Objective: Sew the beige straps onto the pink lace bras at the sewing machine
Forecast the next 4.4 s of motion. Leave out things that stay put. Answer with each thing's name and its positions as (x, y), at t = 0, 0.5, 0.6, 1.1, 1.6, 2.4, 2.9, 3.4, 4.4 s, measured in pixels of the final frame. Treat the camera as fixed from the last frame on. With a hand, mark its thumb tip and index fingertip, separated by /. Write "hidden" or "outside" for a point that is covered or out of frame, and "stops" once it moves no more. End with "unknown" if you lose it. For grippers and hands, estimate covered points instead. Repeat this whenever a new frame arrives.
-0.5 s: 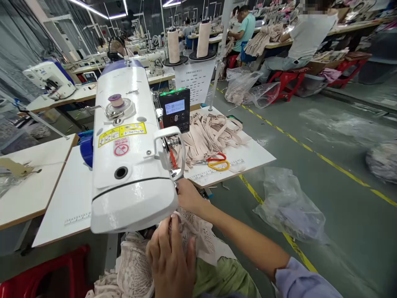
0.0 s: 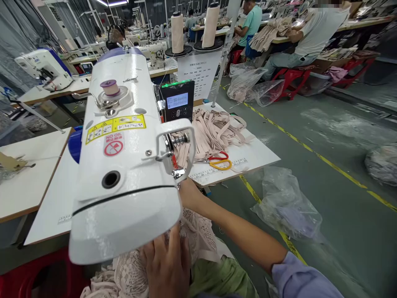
pink lace bra: (195, 234) (194, 233) (195, 233) (182, 235) (180, 242) (183, 245) (218, 271) (189, 246) (186, 275)
beige strap: hidden hidden hidden hidden hidden hidden (252, 209) (225, 227) (192, 261)
left hand: (179, 237)/(177, 218) (179, 237)/(178, 218) (179, 237)/(179, 217) (147, 229)/(148, 222) (150, 228)/(151, 238) (157, 238)/(153, 256) (204, 294)/outside (158, 245)/(160, 238) (170, 274)/(176, 263)

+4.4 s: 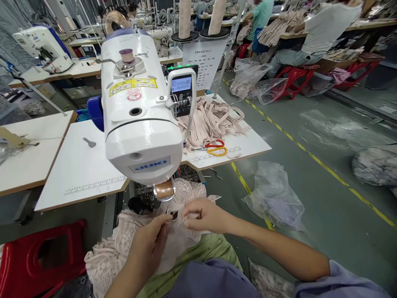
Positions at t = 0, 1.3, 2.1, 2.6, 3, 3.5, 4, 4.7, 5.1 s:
pink lace bra: (179, 228) (181, 208) (183, 223) (184, 224) (182, 223) (179, 209) (175, 211) (178, 209) (183, 203)
beige strap: (185, 218) (171, 226) (178, 205) (176, 213) (174, 210) (167, 189) (173, 188) (175, 189) hidden
left hand: (166, 227)/(171, 219) (170, 221)/(173, 221) (169, 221)/(174, 219) (172, 218)/(175, 219) (170, 212)/(173, 218) (155, 203)/(161, 194) (156, 201)/(162, 191) (156, 200)/(165, 190) (158, 198)/(165, 186)
right hand: (182, 225)/(182, 224) (175, 232)/(172, 237) (179, 205)/(178, 210) (182, 217)/(179, 221) (178, 214)/(174, 215) (172, 186)/(176, 192) (169, 191)/(166, 188) (177, 194)/(173, 176) (173, 181)/(163, 171)

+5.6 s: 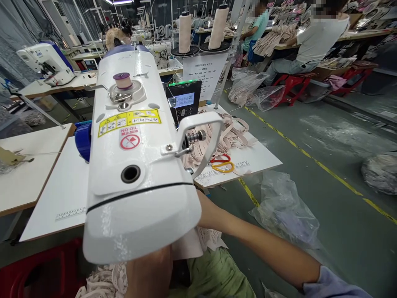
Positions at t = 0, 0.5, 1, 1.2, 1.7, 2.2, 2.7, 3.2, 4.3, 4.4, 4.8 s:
pink lace bra: (192, 242) (193, 238) (187, 241) (184, 240) outside (171, 257) (179, 255) (189, 250) (182, 251) (178, 255) (182, 249)
red and yellow scissors: (220, 163) (220, 163) (220, 163) (220, 163) (220, 163) (220, 163) (220, 163) (220, 163) (184, 269) (188, 271) (190, 273)
beige strap: hidden hidden hidden hidden (163, 255) (147, 253) (158, 251) (159, 244) (159, 255) stops
left hand: (158, 236)/(168, 220) (157, 235)/(166, 219) (155, 238)/(162, 221) (156, 236)/(157, 225) (157, 268)/(166, 269) (145, 256)/(146, 254) (157, 259)/(163, 254) (161, 249)/(162, 258) (159, 254)/(167, 258) (158, 252)/(165, 260) (159, 249)/(165, 256)
right hand: (177, 210)/(166, 205) (180, 208)/(166, 202) (175, 211)/(163, 200) (176, 212)/(168, 196) (171, 290)/(168, 286) (156, 256)/(160, 255) (166, 259)/(160, 244) (193, 213)/(185, 211) (193, 272)/(182, 252) (196, 273)/(186, 255) (199, 283)/(187, 256)

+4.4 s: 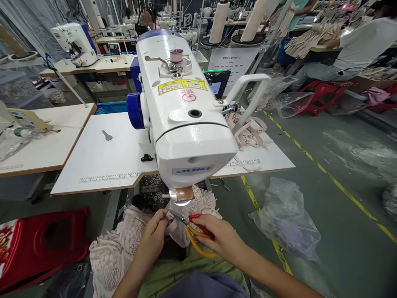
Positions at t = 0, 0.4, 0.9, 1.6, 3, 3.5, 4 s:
pink lace bra: (186, 219) (190, 215) (190, 215) (193, 215) (197, 209) (193, 207) (189, 209)
red and yellow scissors: (195, 230) (196, 233) (197, 230) (228, 153) stops
left hand: (169, 214)/(174, 222) (171, 211)/(174, 219) (167, 209)/(169, 219) (175, 216)/(177, 222) (179, 202)/(180, 194) (175, 202)/(177, 197) (172, 201)/(177, 198)
right hand: (199, 238)/(191, 223) (200, 245)/(192, 224) (200, 236)/(194, 222) (202, 230)/(196, 209) (185, 169)/(190, 174) (184, 175)/(181, 171) unknown

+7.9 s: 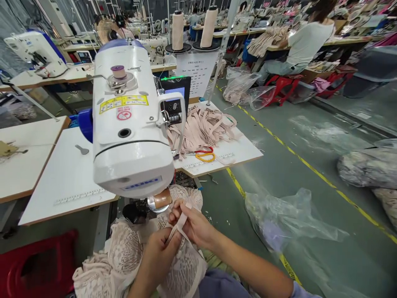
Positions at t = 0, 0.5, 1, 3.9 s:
pink lace bra: (185, 261) (178, 249) (185, 243) (172, 217)
left hand: (180, 232)/(171, 248) (169, 226)/(165, 243) (176, 236)/(178, 234) (154, 214)/(157, 211)
right hand: (183, 206)/(177, 211) (179, 234)/(176, 237) (175, 219)/(170, 227) (158, 177)/(158, 177)

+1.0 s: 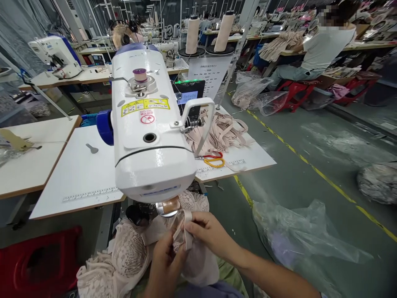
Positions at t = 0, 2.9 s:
pink lace bra: (195, 252) (182, 223)
left hand: (186, 244)/(187, 242) (164, 219)/(166, 215)
right hand: (185, 226)/(180, 234) (168, 180)/(167, 180)

